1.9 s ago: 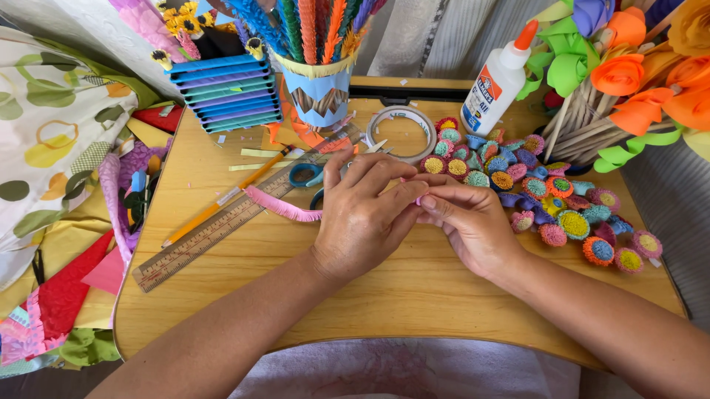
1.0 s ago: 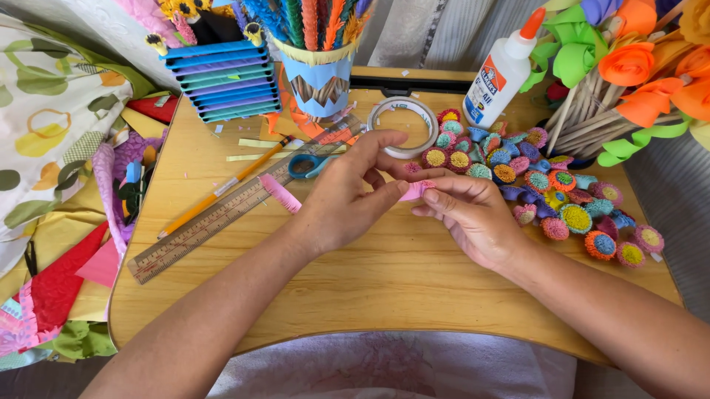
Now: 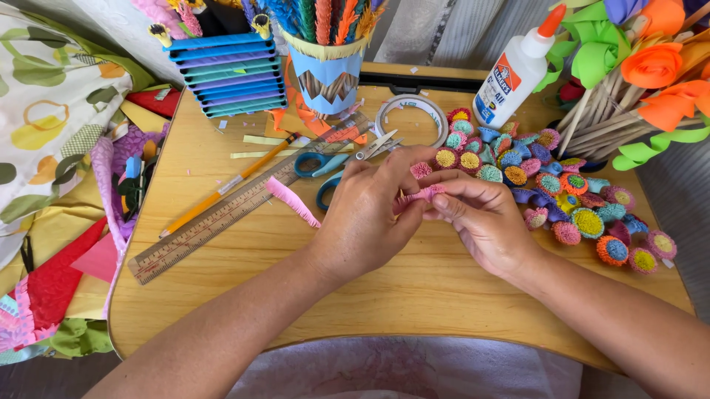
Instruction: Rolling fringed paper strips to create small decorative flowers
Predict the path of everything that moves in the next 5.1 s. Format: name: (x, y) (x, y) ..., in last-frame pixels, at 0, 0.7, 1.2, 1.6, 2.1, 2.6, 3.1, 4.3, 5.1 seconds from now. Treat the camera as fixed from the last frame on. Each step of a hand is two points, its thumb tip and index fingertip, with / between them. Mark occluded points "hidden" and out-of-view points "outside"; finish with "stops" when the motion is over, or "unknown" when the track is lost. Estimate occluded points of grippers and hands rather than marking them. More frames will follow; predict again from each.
pink fringed paper strip: (425, 194) (427, 197) (430, 199) (433, 201) (432, 200) (434, 202) (424, 199) (308, 206) (441, 204)
left hand: (422, 205)/(426, 168) (422, 208)/(436, 175) (426, 216)/(441, 184) (435, 200)/(438, 184) (432, 200)/(435, 185) (436, 200)/(436, 193) (418, 212)/(422, 173) (439, 193)/(458, 186) (437, 194)/(446, 192)
right hand: (432, 197)/(424, 191) (431, 205)/(433, 197) (432, 207)/(437, 196) (440, 204)/(430, 192) (431, 207)/(424, 194) (433, 202)/(424, 184) (431, 208)/(425, 193) (438, 218)/(435, 208) (443, 211)/(429, 191)

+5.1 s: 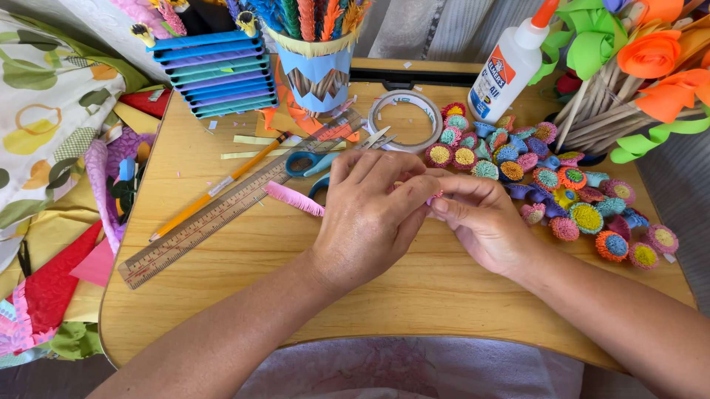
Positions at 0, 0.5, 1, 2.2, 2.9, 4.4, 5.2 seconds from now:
pink fringed paper strip: (434, 198) (420, 186) (421, 187) (303, 209) (428, 196) stops
left hand: (429, 188)/(438, 186) (413, 191)/(418, 171) (415, 196)/(417, 155) (433, 187)/(446, 186) (432, 191)/(441, 179) (424, 192)/(432, 176) (421, 188)/(424, 176)
right hand: (437, 205)/(423, 186) (433, 199)/(421, 183) (436, 192)/(424, 182) (430, 209)/(433, 200) (436, 204)/(429, 184) (431, 206)/(433, 191) (426, 216)/(427, 180)

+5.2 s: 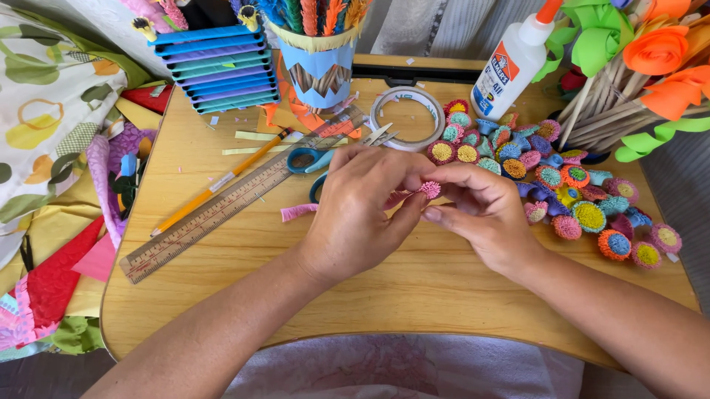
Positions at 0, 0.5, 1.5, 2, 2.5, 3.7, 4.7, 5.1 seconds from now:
pink fringed paper strip: (428, 190) (303, 219) (444, 232) (439, 220) (445, 215) (428, 186) (433, 215) (432, 218)
left hand: (424, 187)/(427, 174) (436, 203)/(449, 204) (438, 229)/(442, 217) (442, 221)/(435, 214) (439, 212)/(434, 209) (360, 184)/(360, 187) (432, 215)/(422, 208) (429, 214)/(415, 214)
right hand: (428, 214)/(429, 178) (442, 219)/(444, 195) (440, 245)/(442, 222) (437, 226)/(436, 195) (441, 205)/(437, 198) (453, 183)/(451, 166) (432, 210)/(429, 199) (429, 219)/(431, 206)

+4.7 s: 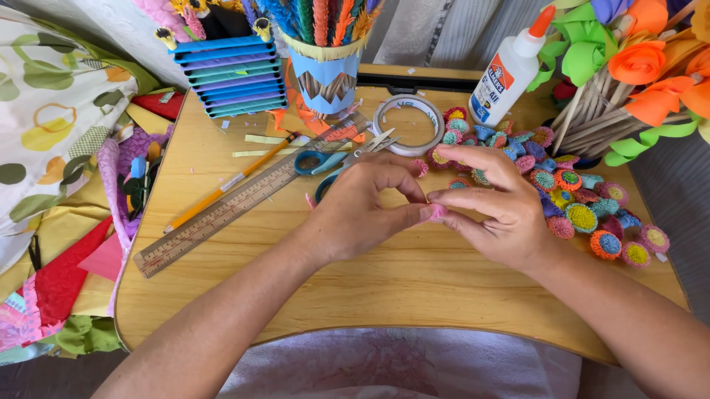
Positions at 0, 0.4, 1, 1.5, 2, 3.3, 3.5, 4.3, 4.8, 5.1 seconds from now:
pink fringed paper strip: (436, 212) (435, 215) (446, 228) (446, 222) (449, 213) (450, 231) (452, 230) (448, 214) (439, 213) (441, 217)
left hand: (435, 212)/(425, 205) (432, 211)/(419, 211) (443, 222)/(454, 224) (446, 218)/(443, 214) (448, 214)/(441, 206) (450, 230)/(463, 215) (449, 232)/(463, 228) (447, 216)/(444, 205) (434, 208)/(423, 212) (432, 209)/(422, 211)
right hand: (434, 208)/(432, 197) (431, 216)/(433, 203) (441, 234)/(442, 215) (442, 214)/(443, 196) (447, 201)/(446, 198) (442, 229)/(439, 189) (444, 230)/(449, 167) (445, 210)/(442, 198) (435, 210)/(436, 198) (433, 218)/(438, 203)

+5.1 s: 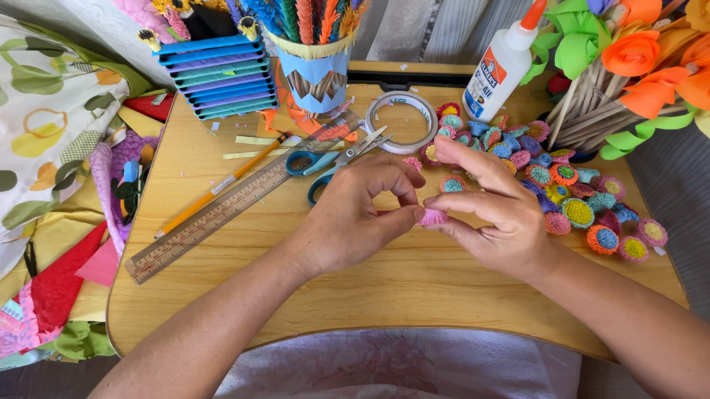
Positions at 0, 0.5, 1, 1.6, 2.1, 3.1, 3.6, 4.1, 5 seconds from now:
pink fringed paper strip: (433, 217) (439, 235) (431, 226) (438, 224) (427, 217) (441, 237) (433, 228) (433, 213) (435, 233)
left hand: (424, 210)/(413, 212) (432, 234)/(443, 216) (435, 223)/(427, 224) (436, 225)/(428, 220) (418, 208)/(409, 216) (438, 233)/(453, 234) (434, 219)/(430, 218) (428, 214)/(422, 214) (429, 224)/(420, 224)
right hand: (425, 218)/(430, 203) (432, 249)/(434, 220) (428, 235)/(438, 185) (432, 220)/(427, 207) (427, 213)/(424, 200) (442, 237)/(449, 154) (429, 221)/(427, 211) (434, 209)/(432, 196) (431, 233)/(430, 218)

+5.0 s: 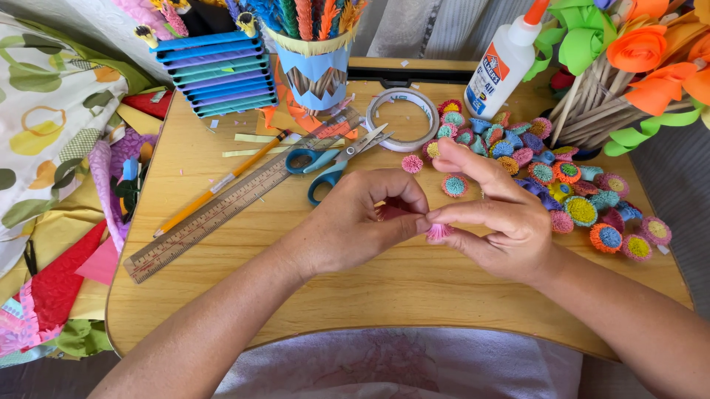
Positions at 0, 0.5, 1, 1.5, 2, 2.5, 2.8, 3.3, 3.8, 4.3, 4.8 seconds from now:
pink fringed paper strip: (437, 232) (438, 225) (433, 224) (431, 217) (435, 228) (446, 233) (439, 223) (440, 229) (436, 213) (444, 238) (441, 222)
left hand: (430, 222)/(422, 223) (437, 222)/(440, 226) (433, 219)/(427, 216) (430, 216)/(415, 222) (426, 222)/(414, 226) (439, 234)/(456, 226) (442, 220)/(436, 220) (443, 221)/(429, 221) (426, 209)/(413, 214) (438, 230)/(447, 223) (440, 222)/(444, 221)
right hand: (432, 232)/(431, 216) (431, 228)/(443, 176) (427, 217)/(427, 210) (428, 213)/(428, 200) (430, 231)/(428, 214) (446, 239)/(463, 202) (434, 236)/(438, 202) (432, 221)/(430, 212) (434, 213)/(433, 198) (437, 246)/(431, 224) (435, 241)/(441, 186)

